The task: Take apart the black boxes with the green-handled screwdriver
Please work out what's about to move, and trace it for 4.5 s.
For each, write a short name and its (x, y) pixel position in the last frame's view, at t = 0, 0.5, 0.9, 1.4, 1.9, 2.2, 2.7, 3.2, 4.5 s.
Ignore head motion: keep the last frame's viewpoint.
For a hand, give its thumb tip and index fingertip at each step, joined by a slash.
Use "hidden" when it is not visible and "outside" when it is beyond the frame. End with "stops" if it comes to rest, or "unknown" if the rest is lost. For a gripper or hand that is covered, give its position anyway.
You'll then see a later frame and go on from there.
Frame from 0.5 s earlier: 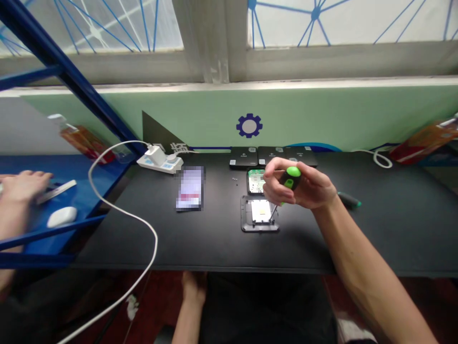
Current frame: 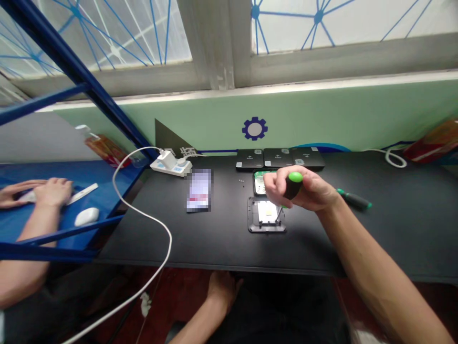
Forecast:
lime green and black screwdriver: (291, 189) (293, 183) (289, 182) (284, 179) (300, 168) (299, 167) (296, 169) stops
right hand: (307, 176)/(280, 194) (299, 157)/(285, 182) (294, 155)/(281, 178) (299, 170)/(282, 184) (320, 133)/(313, 148) (315, 134)/(310, 142) (307, 137)/(307, 143) stops

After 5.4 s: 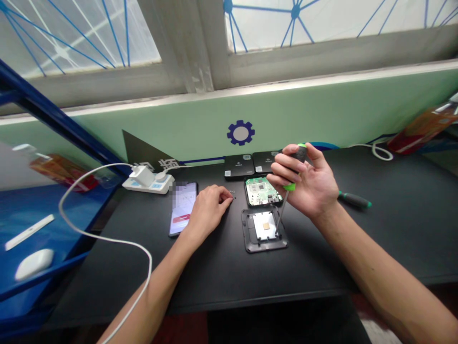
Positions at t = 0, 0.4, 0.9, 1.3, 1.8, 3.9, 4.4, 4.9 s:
lime green and black screwdriver: (293, 179) (286, 180) (279, 196) (277, 200) (273, 206) (268, 208) (274, 208) (277, 209)
left hand: (229, 199)/(231, 200) (246, 209)/(242, 207) (266, 248)/(258, 235) (267, 252)/(261, 233) (266, 251)/(260, 233) (267, 250)/(261, 233) (266, 251)/(259, 237) (266, 250)/(259, 236)
right hand: (301, 142)/(301, 151) (297, 145)/(292, 165) (292, 169)/(275, 203) (286, 173)/(275, 208) (283, 195)/(267, 208) (282, 197)/(255, 203) (294, 187)/(268, 208) (298, 188)/(272, 204)

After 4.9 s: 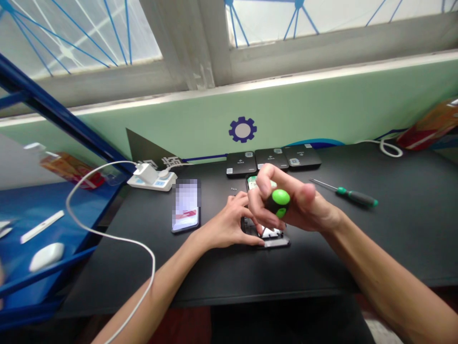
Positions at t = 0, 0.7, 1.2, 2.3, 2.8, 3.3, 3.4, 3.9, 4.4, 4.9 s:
lime green and black screwdriver: (277, 205) (276, 199) (280, 201) (279, 200) (283, 201) (286, 201) (281, 196) (278, 195) (281, 196) (281, 199)
right hand: (298, 184)/(272, 199) (289, 177)/(273, 200) (295, 177)/(277, 198) (293, 175)/(275, 210) (294, 170)/(278, 217) (309, 158)/(279, 205) (301, 176)/(276, 195) (293, 178)/(272, 191) (297, 181)/(277, 195) (295, 186)/(277, 199)

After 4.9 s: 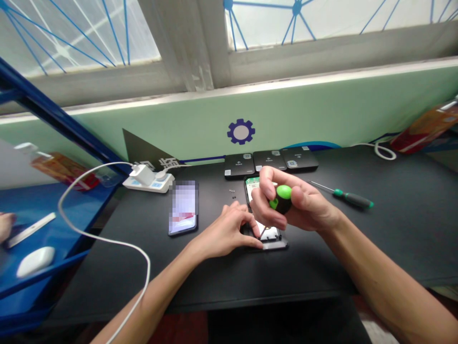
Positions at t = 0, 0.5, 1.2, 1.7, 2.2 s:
lime green and black screwdriver: (280, 202) (280, 205) (282, 199) (281, 196) (288, 183)
right hand: (294, 189)/(276, 202) (295, 184)/(275, 207) (295, 161)/(270, 206) (295, 176)/(278, 193) (315, 131)/(300, 165)

